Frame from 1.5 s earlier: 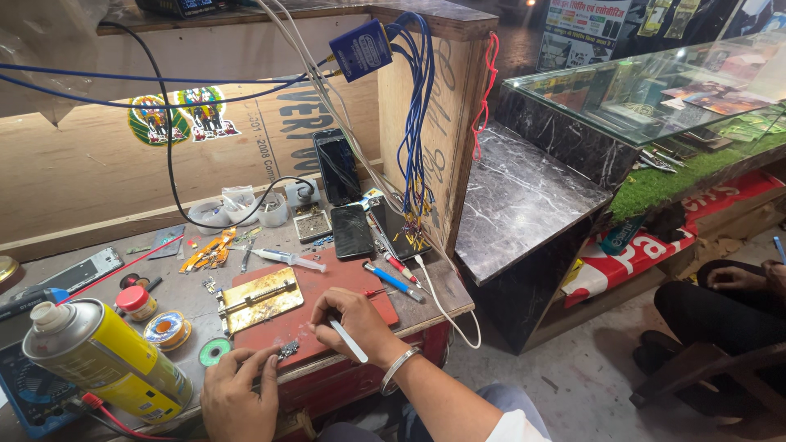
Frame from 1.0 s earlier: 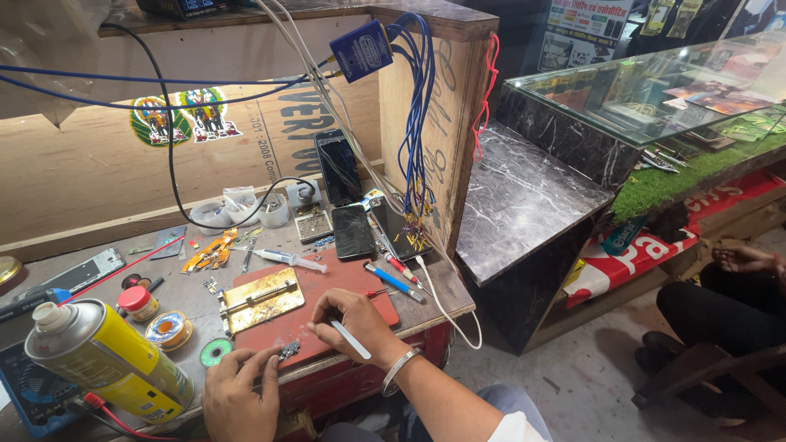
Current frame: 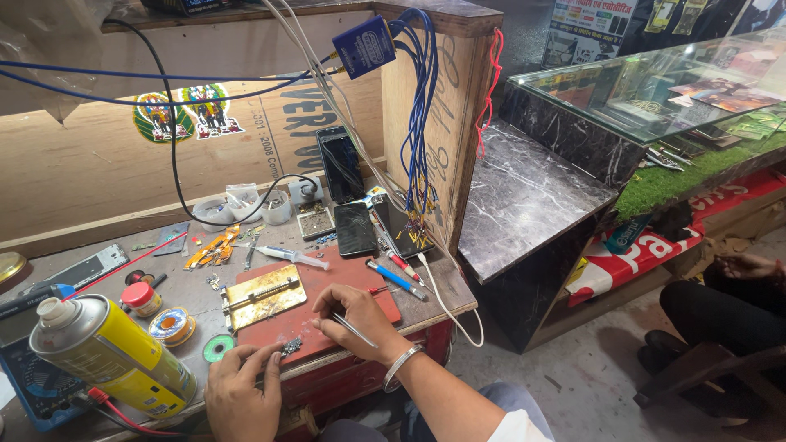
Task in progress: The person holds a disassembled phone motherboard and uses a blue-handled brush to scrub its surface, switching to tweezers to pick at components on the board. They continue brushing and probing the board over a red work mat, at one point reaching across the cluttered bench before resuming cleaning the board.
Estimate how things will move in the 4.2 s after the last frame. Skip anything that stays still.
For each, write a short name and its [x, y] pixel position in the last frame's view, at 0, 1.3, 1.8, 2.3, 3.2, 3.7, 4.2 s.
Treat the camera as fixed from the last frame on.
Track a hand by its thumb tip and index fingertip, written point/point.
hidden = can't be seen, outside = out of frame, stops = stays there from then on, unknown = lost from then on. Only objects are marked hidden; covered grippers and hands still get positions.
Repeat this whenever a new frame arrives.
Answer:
small black circuit board: [287, 349] [284, 349] [263, 353] [262, 356] stops
steel tweezers: [352, 329] [347, 325] [330, 325] [330, 326] [334, 322] [348, 324] [347, 324]
left hand: [277, 352]/[275, 341] [273, 350]/[270, 337] [262, 341]/[267, 327] unknown
right hand: [308, 318]/[312, 308] [294, 311]/[303, 309] [272, 308]/[282, 305] [271, 309]/[282, 310] [289, 296]/[286, 299] [303, 283]/[289, 301] [308, 294]/[295, 317]

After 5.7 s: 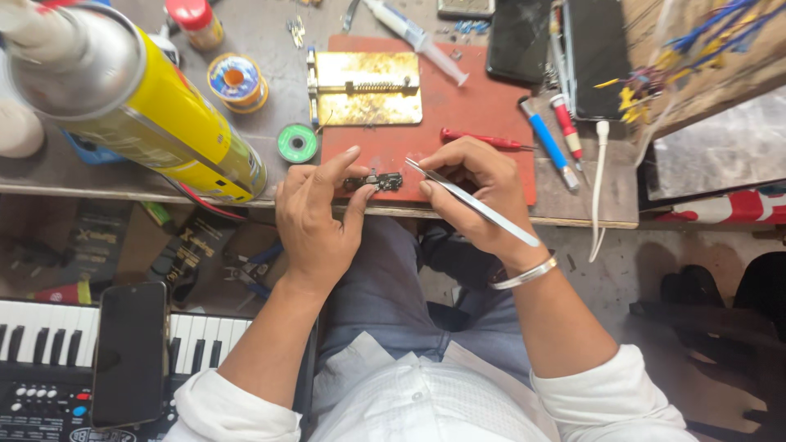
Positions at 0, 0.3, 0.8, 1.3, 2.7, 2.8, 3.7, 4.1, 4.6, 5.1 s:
small black circuit board: [375, 182] [379, 189] [384, 194] stops
steel tweezers: [473, 203] [489, 222] [493, 233] [495, 229] [508, 224] [502, 225] [501, 224] [498, 223] [493, 226] [486, 234]
left hand: [372, 187]/[356, 149] [376, 196]/[361, 161] [381, 204]/[367, 175] [384, 204]/[372, 181] [384, 201]/[375, 185] stops
right hand: [428, 187]/[429, 169] [436, 207]/[439, 196] [434, 212]/[441, 203] [433, 209]/[444, 202] [437, 205]/[448, 196] [436, 206]/[447, 197] [434, 206]/[445, 199] [434, 206]/[444, 196] [429, 206]/[441, 197] [426, 208]/[441, 201]

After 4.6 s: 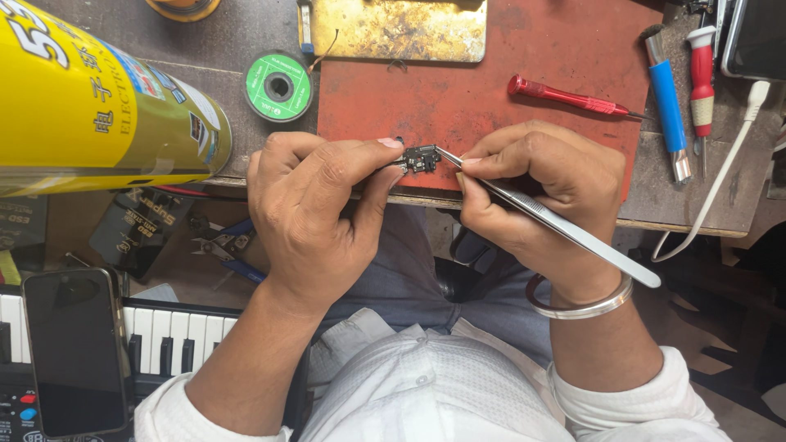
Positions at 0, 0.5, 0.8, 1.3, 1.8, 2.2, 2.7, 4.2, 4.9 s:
steel tweezers: [548, 216] [536, 224] [534, 225] [544, 221] [558, 203] [567, 188] [580, 146] [574, 167] [563, 200]
right hand: [462, 175]/[482, 167] [457, 176]/[480, 173] [456, 175]/[477, 173] [465, 174]/[487, 170] [469, 161]/[491, 156] [469, 154]/[490, 158] [468, 142]/[484, 142] [470, 144]/[490, 145] [465, 151]/[493, 161]

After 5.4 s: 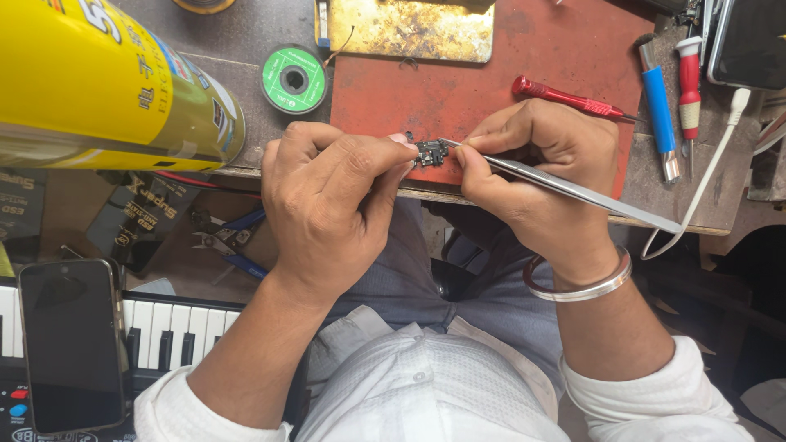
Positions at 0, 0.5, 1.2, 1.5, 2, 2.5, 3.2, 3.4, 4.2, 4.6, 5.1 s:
steel tweezers: [561, 185] [565, 183] [561, 180] [578, 164] [579, 152] [577, 157] [576, 152] [577, 148] [578, 151] [570, 159] [577, 157]
right hand: [462, 151]/[487, 152] [467, 149]/[492, 156] [465, 152]/[482, 150] [475, 140]/[492, 143] [474, 134]/[488, 141] [470, 140]/[483, 143] [471, 135]/[482, 143] [470, 134]/[480, 140] [470, 136]/[484, 137] [463, 146]/[479, 146] [470, 140]/[486, 144]

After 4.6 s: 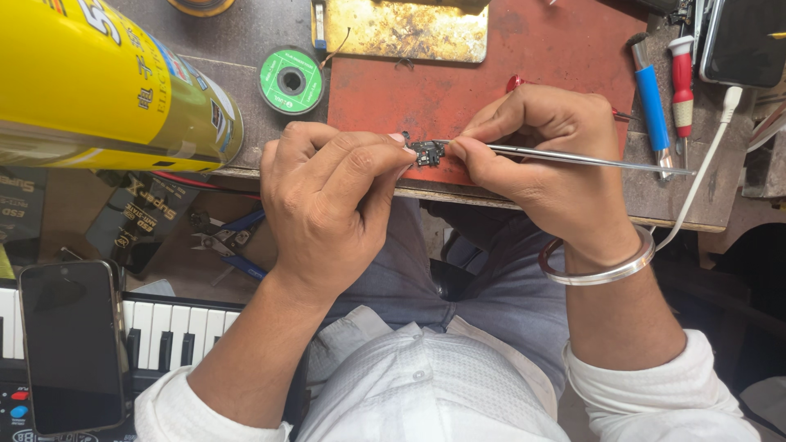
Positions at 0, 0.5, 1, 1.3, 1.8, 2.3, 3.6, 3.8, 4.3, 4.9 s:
steel tweezers: [565, 157] [572, 155] [568, 153] [567, 160] [549, 188] [554, 186] [574, 149] [574, 149] [577, 146] [570, 150]

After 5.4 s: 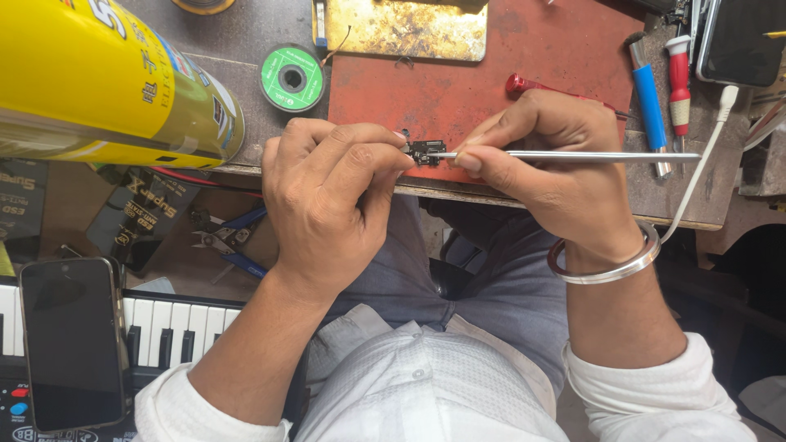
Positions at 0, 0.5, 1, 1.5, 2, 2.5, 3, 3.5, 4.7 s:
small black circuit board: [418, 152] [416, 147] [416, 132] [419, 113] [413, 112] [414, 133] [401, 150] [391, 143] [408, 131]
steel tweezers: [567, 156] [565, 127] [577, 117] [610, 107] [596, 97] [608, 128] [661, 140] [652, 158] [500, 225]
left hand: [402, 160]/[400, 161] [401, 156]/[397, 154] [397, 137]/[396, 135] [402, 114]/[397, 113] [395, 116]/[391, 113] [396, 140]/[393, 138] [381, 142]/[390, 140] [410, 160]/[385, 119] [412, 172]/[399, 133]
right hand: [472, 155]/[487, 151] [501, 106]/[523, 106] [517, 78]/[516, 61] [567, 44]/[537, 32] [492, 55]/[511, 22] [498, 91]/[517, 57] [540, 89]/[536, 54] [666, 82]/[569, 77] [451, 192]/[446, 181]

